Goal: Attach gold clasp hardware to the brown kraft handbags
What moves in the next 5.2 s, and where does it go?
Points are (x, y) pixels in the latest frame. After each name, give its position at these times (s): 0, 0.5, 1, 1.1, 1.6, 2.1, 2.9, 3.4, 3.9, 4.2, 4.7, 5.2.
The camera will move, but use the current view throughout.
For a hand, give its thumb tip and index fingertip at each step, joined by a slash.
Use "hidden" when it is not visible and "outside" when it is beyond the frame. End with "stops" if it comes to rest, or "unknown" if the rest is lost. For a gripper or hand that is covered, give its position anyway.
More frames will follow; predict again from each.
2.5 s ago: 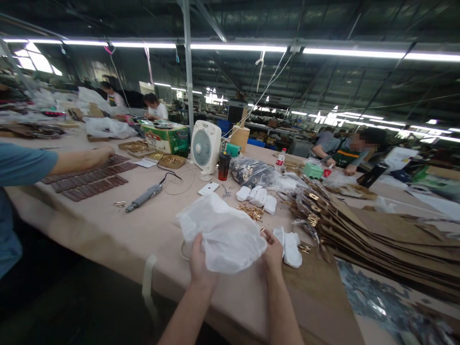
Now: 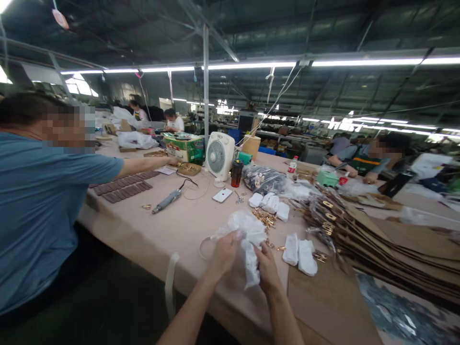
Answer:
white tissue wrapping sheet: (249, 245) (254, 241) (246, 232) (241, 232) hidden hidden hidden hidden hidden hidden hidden hidden
clear plastic bag of white wrappers: (229, 228) (244, 241) (242, 238) (236, 237) (217, 219) (215, 222) stops
white tissue-wrapped clasp packet: (291, 249) (291, 249) (291, 249) (291, 249) (291, 249) (287, 244) (301, 243) (289, 242) (268, 250) (270, 249) (273, 248) (258, 245)
left hand: (241, 234)/(246, 229) (264, 274)/(267, 260) (259, 283)/(262, 264) (255, 276)/(259, 258) (224, 240)/(222, 233) (245, 250)/(246, 233) (272, 228)/(279, 226) (275, 227)/(279, 217) (272, 253)/(263, 246) (274, 259)/(262, 240) (270, 251)/(264, 245) (260, 239)/(257, 231)
right hand: (252, 245)/(250, 242) (239, 240)/(237, 238) (236, 243)/(232, 236) (235, 244)/(231, 242) (284, 238)/(283, 231) (293, 244)/(293, 242) (307, 241)/(306, 241) (297, 239)/(294, 239) (277, 246)/(276, 247) (277, 247)/(276, 246) (290, 245)/(289, 245) (259, 260)/(258, 264)

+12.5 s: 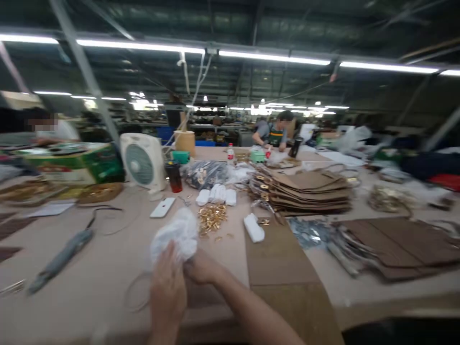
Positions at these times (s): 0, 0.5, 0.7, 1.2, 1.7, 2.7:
clear plastic bag of white wrappers: (175, 240) (169, 245) (161, 243) (155, 242) (157, 247) (157, 247)
white tissue-wrapped clasp packet: (254, 227) (254, 227) (254, 227) (253, 225) (225, 225) (226, 230)
left hand: (180, 259)/(179, 242) (185, 254)/(183, 238) (184, 252)/(182, 249) (189, 245)/(173, 239) (218, 237)/(215, 224) unknown
right hand: (174, 268)/(165, 262) (177, 276)/(165, 274) (204, 250)/(199, 245) (253, 230)/(258, 228) (227, 229)/(232, 226) (238, 217)/(238, 216)

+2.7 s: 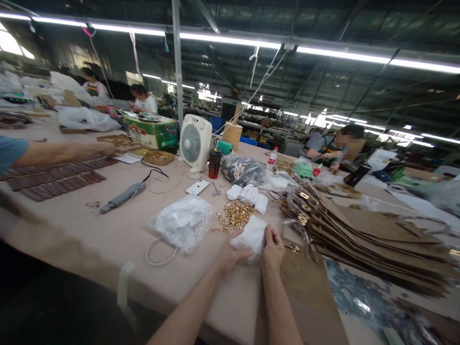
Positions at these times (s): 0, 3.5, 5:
white tissue-wrapped clasp packet: (250, 237) (244, 228) (260, 182)
right hand: (268, 229)/(266, 228) (247, 235)/(250, 231) (266, 230)/(266, 227)

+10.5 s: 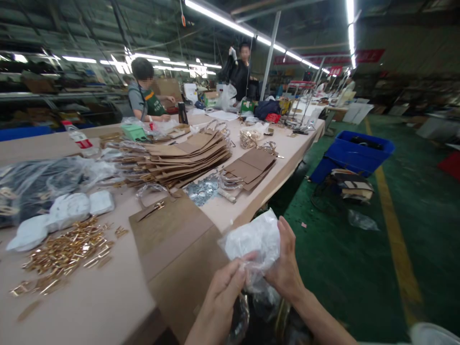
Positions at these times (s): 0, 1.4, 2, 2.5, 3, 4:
left hand: (246, 268)/(253, 261) (198, 238)/(203, 238) (197, 240)/(202, 238) (194, 247)/(198, 246) (143, 271)/(138, 256) (131, 258)/(111, 249)

